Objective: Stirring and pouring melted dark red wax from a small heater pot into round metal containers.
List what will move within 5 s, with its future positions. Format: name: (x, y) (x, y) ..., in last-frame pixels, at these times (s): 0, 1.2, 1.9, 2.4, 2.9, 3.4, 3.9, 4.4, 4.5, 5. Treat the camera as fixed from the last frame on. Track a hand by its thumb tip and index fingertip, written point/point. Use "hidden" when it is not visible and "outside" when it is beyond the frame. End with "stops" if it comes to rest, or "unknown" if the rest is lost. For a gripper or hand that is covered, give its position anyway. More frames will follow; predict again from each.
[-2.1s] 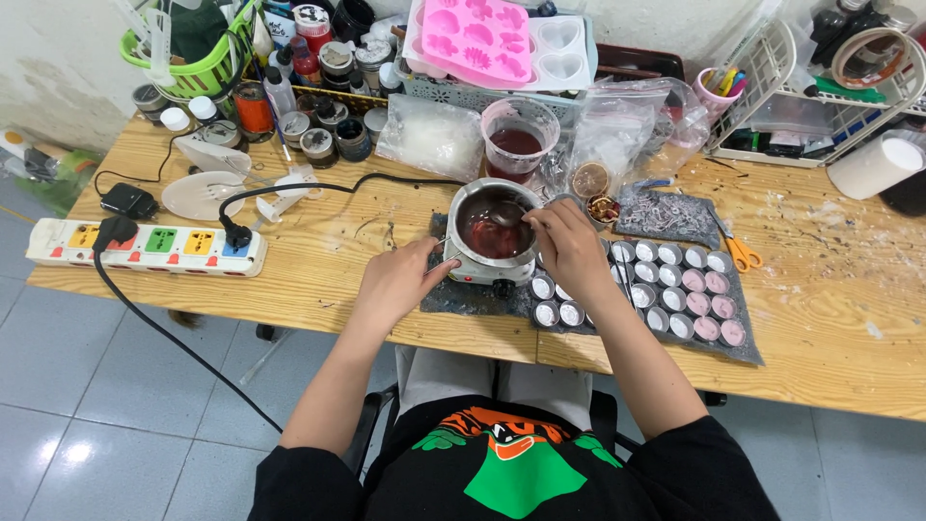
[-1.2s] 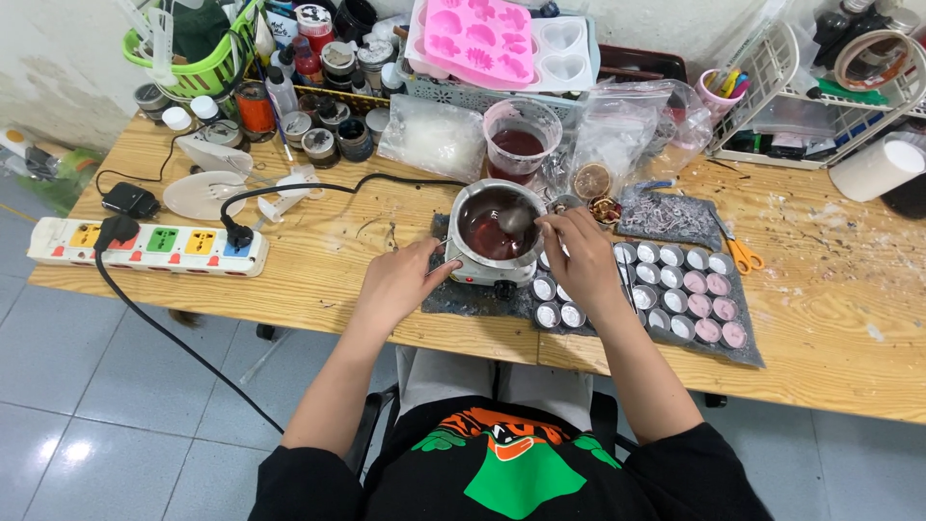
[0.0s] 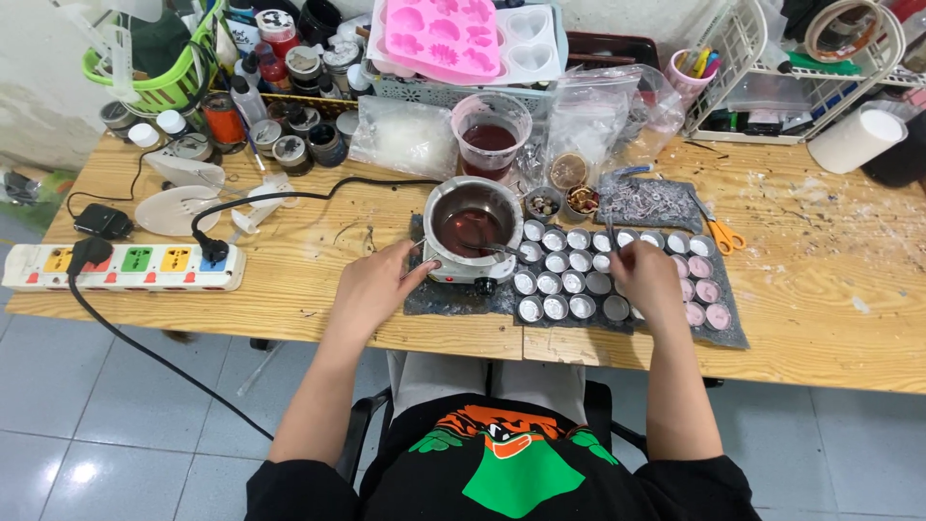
metal tweezers: (613, 246) (489, 196) (572, 188) (697, 198) (652, 185) (692, 196) (748, 260) (728, 278) (736, 280) (561, 220)
round metal tin with pink wax: (677, 266) (677, 266) (677, 266) (677, 266) (677, 266) (677, 266) (677, 266) (677, 266) (683, 255) (506, 218)
right hand: (610, 260)/(622, 262) (510, 220)/(507, 216) (572, 213)/(565, 203) (697, 208)/(696, 203) (650, 190)/(649, 187) (683, 202)/(688, 194) (737, 252)/(739, 254) (725, 275)/(736, 273) (732, 275)/(742, 273) (552, 226)/(561, 214)

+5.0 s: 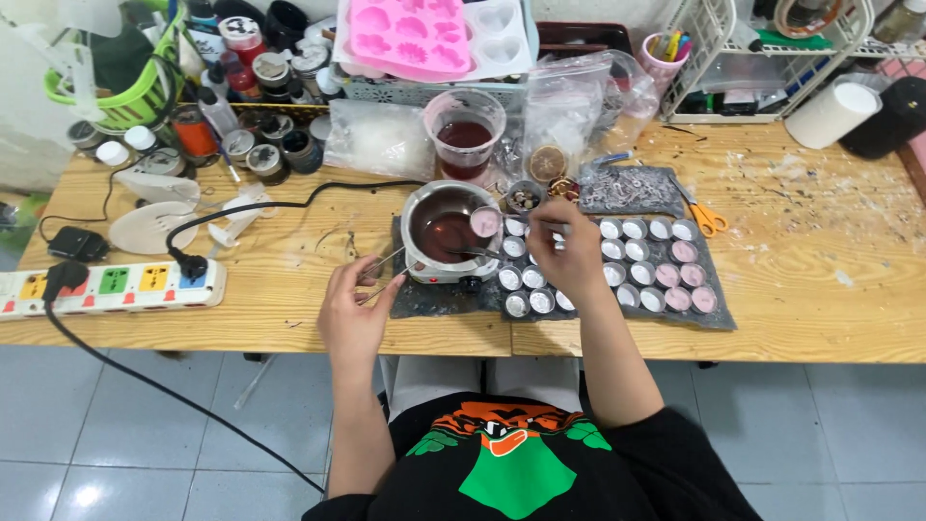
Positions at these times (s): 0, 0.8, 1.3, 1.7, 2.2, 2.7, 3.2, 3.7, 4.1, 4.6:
metal tweezers: (535, 221) (598, 258) (583, 258) (591, 274) (595, 269) (605, 258) (581, 250) (584, 251) (519, 244) (541, 257)
round metal tin with pink wax: (485, 221) (458, 223) stops
left hand: (403, 281)/(374, 258) (362, 251)/(358, 240) (363, 251)/(362, 247) stops
right hand: (530, 227)/(538, 214) (597, 262)/(606, 264) (589, 268)/(595, 266) (585, 312)/(595, 306) (592, 283)/(603, 286) (596, 266)/(610, 279) (578, 254)/(587, 262) (577, 255)/(583, 263) (515, 255)/(524, 260) (541, 275)/(557, 280)

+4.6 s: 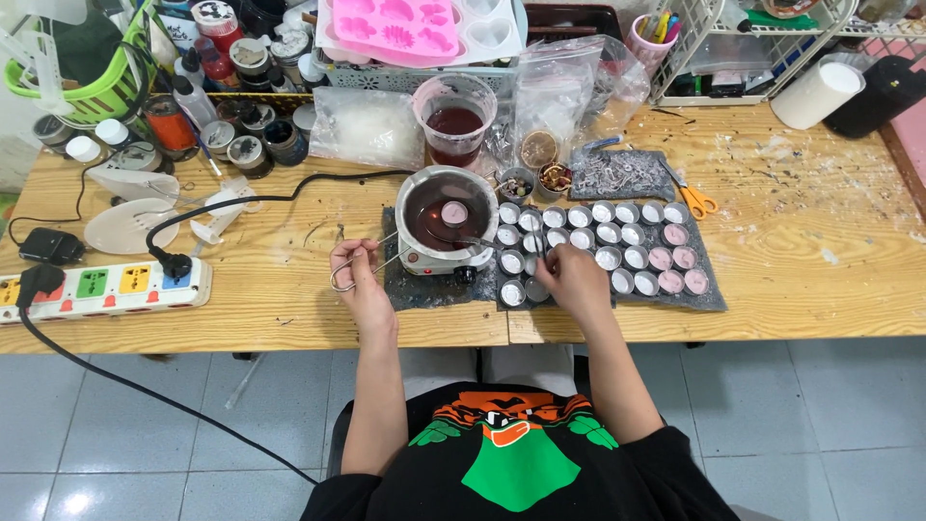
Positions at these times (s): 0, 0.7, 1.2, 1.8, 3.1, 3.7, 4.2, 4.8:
metal spoon: (476, 242) (476, 242) (477, 219) (485, 194) (471, 223) (473, 207) (471, 218) (472, 197)
metal tweezers: (540, 245) (531, 256) (516, 283) stops
round metal tin with pink wax: (454, 213) (454, 213) (454, 213) (454, 213) (441, 222) (448, 214) (435, 221) (437, 229)
right hand: (538, 262)/(554, 267) (525, 262)/(544, 266) (490, 211)/(484, 210) (529, 186)/(511, 189) (488, 230)/(477, 223) (495, 216)/(485, 213) (481, 225)/(475, 211) (496, 220)/(486, 210)

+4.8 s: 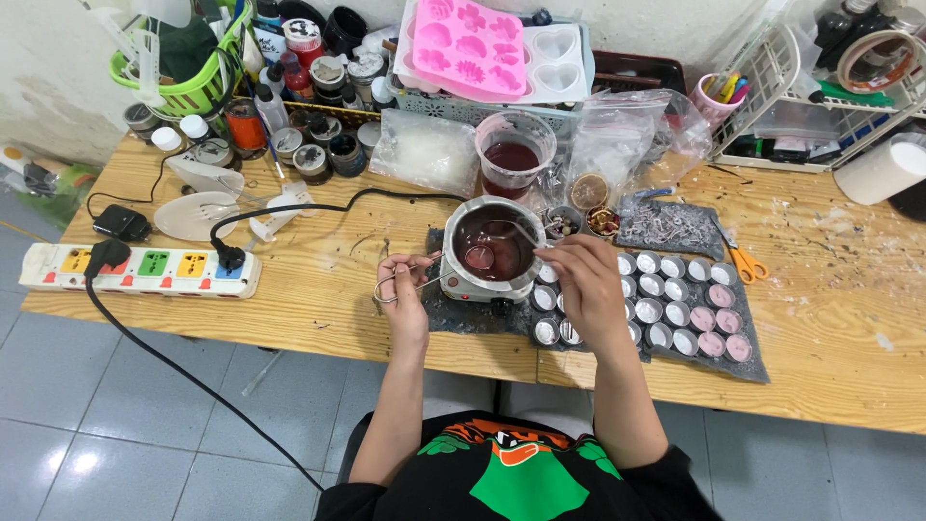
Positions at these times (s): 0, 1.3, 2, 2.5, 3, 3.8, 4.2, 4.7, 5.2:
metal spoon: (524, 234) (520, 249) (523, 232) (507, 240) (509, 241) (520, 237) (519, 248) (510, 241) (495, 232)
left hand: (400, 263)/(409, 259) (399, 266)/(409, 260) (399, 265)/(408, 260) (400, 264)/(398, 263) (399, 262)/(398, 264) stops
right hand: (548, 262)/(540, 252) (542, 261)/(534, 255) (540, 245)/(533, 234) (543, 253)/(519, 245) (540, 255)/(518, 248) (556, 253)/(531, 239) (552, 260)/(532, 250) (546, 257)/(522, 248) (510, 237)/(502, 227)

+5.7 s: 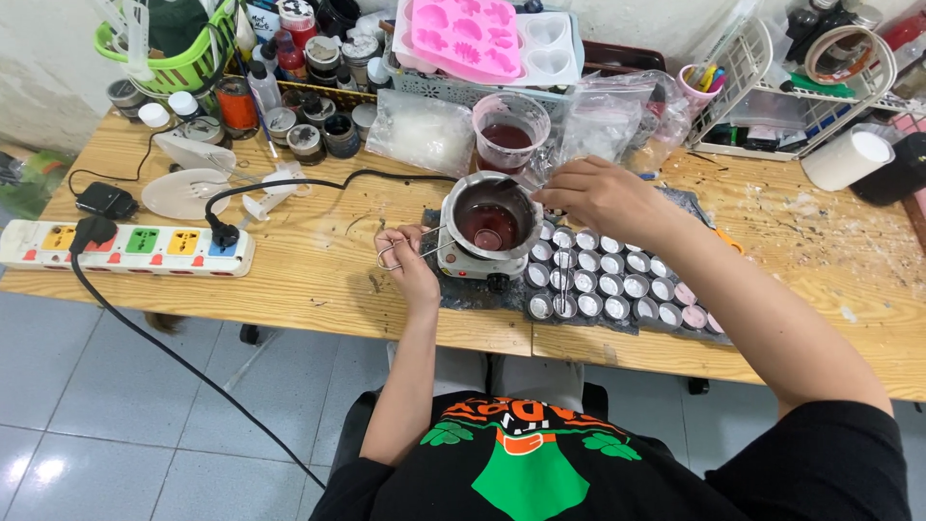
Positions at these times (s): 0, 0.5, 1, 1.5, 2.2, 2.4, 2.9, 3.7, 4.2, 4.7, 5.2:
metal spoon: (521, 188) (532, 211) (517, 202) (527, 228) (526, 229) (528, 234) (532, 201) (517, 215) (526, 217) (524, 240) (529, 230)
right hand: (564, 219)/(537, 201) (558, 225)/(546, 210) (556, 220)/(530, 207) (542, 230)/(539, 224) (557, 217)/(547, 222) (565, 210)/(551, 219) (558, 208)/(552, 206) (536, 225)/(531, 217) (555, 247)/(545, 231) (571, 278)/(541, 262) (552, 217)/(549, 218)

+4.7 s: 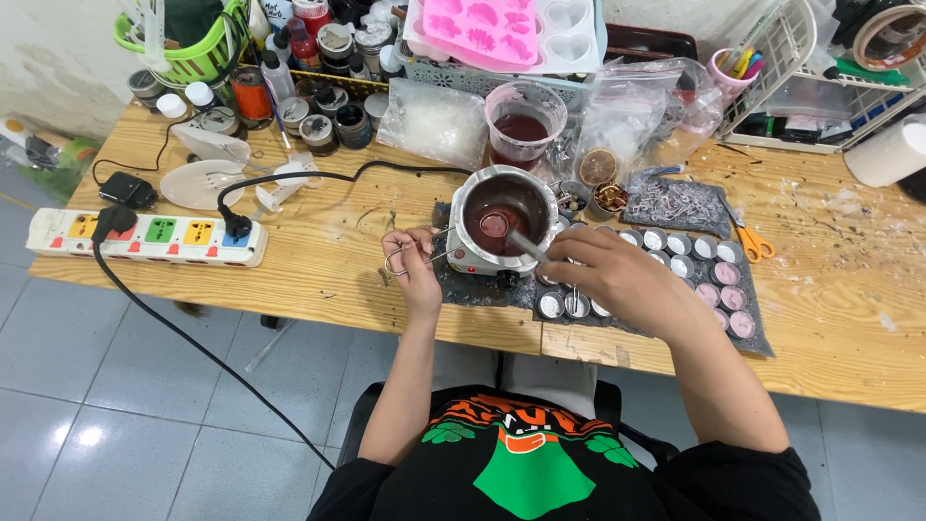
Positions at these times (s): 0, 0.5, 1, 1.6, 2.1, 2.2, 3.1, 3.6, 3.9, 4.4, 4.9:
metal spoon: (527, 245) (535, 232) (548, 209) (533, 206) (530, 242) (530, 241) (539, 243) stops
metal tweezers: (574, 302) (574, 302) (574, 302) (574, 302) (574, 302) (574, 302) (605, 254) (596, 273) (593, 274) (611, 277) (658, 286)
left hand: (409, 239)/(410, 241) (412, 240)/(413, 243) (411, 241)/(412, 244) (412, 240)/(412, 243) (411, 241)/(413, 243) (411, 240)/(412, 243) (408, 239)/(410, 241) (410, 238)/(411, 241) (411, 238)/(412, 239) (429, 235)/(408, 219) (482, 310)/(469, 307)
right hand: (576, 286)/(544, 268) (559, 218)/(557, 219) (593, 198)/(577, 202) (557, 224)/(550, 214) (549, 239)/(545, 235) (558, 242)/(554, 230) (602, 257)/(608, 265) (611, 248)/(621, 252) (590, 264)/(606, 271) (605, 258)/(613, 261) (602, 289)/(617, 268)

